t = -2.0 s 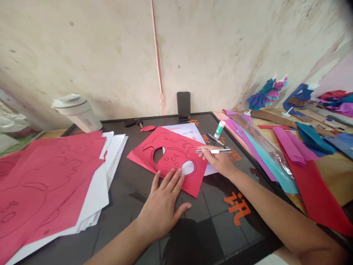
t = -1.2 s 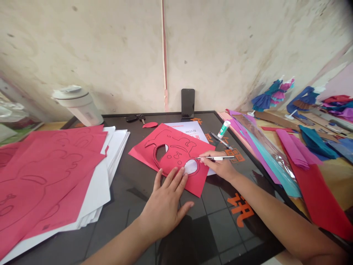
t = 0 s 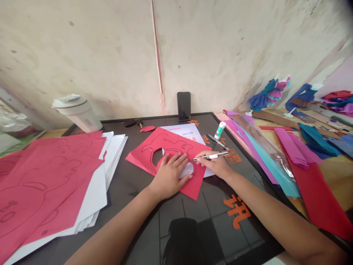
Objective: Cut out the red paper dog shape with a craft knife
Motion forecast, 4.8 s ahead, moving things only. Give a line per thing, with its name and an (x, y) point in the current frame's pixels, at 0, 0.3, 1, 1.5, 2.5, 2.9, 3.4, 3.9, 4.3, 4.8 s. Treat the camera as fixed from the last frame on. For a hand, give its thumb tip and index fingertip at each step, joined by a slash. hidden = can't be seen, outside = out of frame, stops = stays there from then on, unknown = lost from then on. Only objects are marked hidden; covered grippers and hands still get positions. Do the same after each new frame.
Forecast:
craft knife: (212, 156) (211, 156) (212, 160) (214, 158) (213, 161) (213, 161) (213, 164) (210, 166) (212, 162) (211, 166)

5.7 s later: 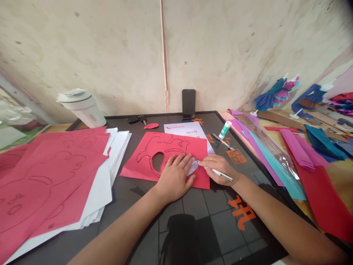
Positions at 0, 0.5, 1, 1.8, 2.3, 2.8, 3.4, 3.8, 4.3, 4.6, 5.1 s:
red paper with dog drawing: (168, 158) (169, 158) (168, 159) (169, 158) (168, 158) (169, 158) (168, 159) (168, 158) (170, 159) (171, 159) (179, 166)
craft knife: (217, 172) (217, 167) (216, 168) (217, 168) (216, 167) (218, 166) (220, 168) (217, 156) (221, 156) (219, 158) (213, 158)
left hand: (194, 174)/(195, 160) (195, 174)/(193, 159) (195, 174)/(194, 160) (194, 175)/(194, 160) (194, 174)/(194, 160) (195, 175)/(195, 160) (194, 175)/(195, 160) (193, 173)/(196, 157) (198, 176)/(194, 164) (203, 192)/(205, 182) (153, 176)/(146, 164)
right hand: (206, 166)/(196, 167) (205, 161)/(197, 162) (205, 162)/(197, 163) (206, 162)/(198, 162) (206, 162)/(197, 163) (207, 161)/(198, 162) (208, 163)/(200, 166) (208, 153)/(201, 152) (209, 150)/(204, 146) (208, 151)/(203, 148) (205, 155)/(203, 148)

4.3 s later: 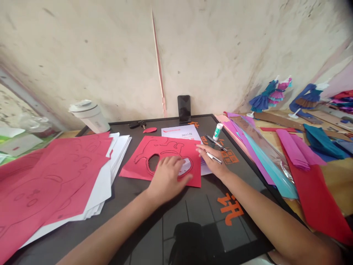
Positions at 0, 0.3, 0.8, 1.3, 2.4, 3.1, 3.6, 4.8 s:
red paper with dog drawing: (163, 159) (164, 160) (173, 166) (176, 161) (178, 159) stops
craft knife: (212, 156) (209, 158) (206, 158) (207, 156) (192, 157) (194, 156) stops
left hand: (189, 174)/(186, 164) (194, 190)/(196, 181) (148, 175)/(143, 165) (161, 180)/(166, 165) (164, 187)/(174, 173) (163, 188)/(177, 177) stops
right hand: (200, 151)/(196, 147) (199, 152)/(195, 149) (198, 156)/(196, 149) (203, 153)/(200, 147) (181, 164)/(183, 165) (181, 166)/(184, 167) (182, 166)/(184, 166) (185, 165)/(187, 165)

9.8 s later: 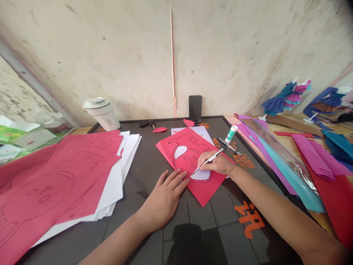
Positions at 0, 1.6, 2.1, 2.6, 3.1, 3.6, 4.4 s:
red paper with dog drawing: (191, 162) (191, 159) (194, 163) (182, 175) (193, 175) (195, 168) (195, 160)
craft knife: (210, 160) (212, 154) (210, 161) (219, 148) (227, 146) (230, 146) (233, 145)
right hand: (199, 170)/(199, 169) (206, 152)/(203, 147) (203, 154)/(208, 160) (210, 146)/(211, 143) (216, 145)/(218, 144) (219, 142)/(222, 141) (223, 139)/(226, 138)

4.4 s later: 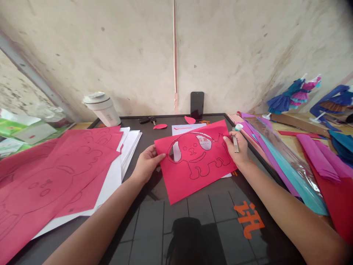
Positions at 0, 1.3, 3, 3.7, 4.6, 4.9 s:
red paper with dog drawing: (195, 158) (191, 151) hidden (186, 164) (188, 160) (192, 163)
craft knife: (235, 144) (203, 161) (187, 129) (191, 167) (197, 160) (201, 160)
white printed sheet: (197, 149) (197, 149) (190, 161) (185, 167) stops
red teardrop paper cutout: (190, 120) (190, 120) (178, 121) stops
left hand: (169, 154)/(165, 147) (172, 160)/(158, 141) unknown
right hand: (225, 137)/(227, 136) (194, 161)/(195, 157) (181, 130)/(182, 128) (185, 165)/(185, 158) (188, 162)/(188, 155) (194, 166)/(191, 158)

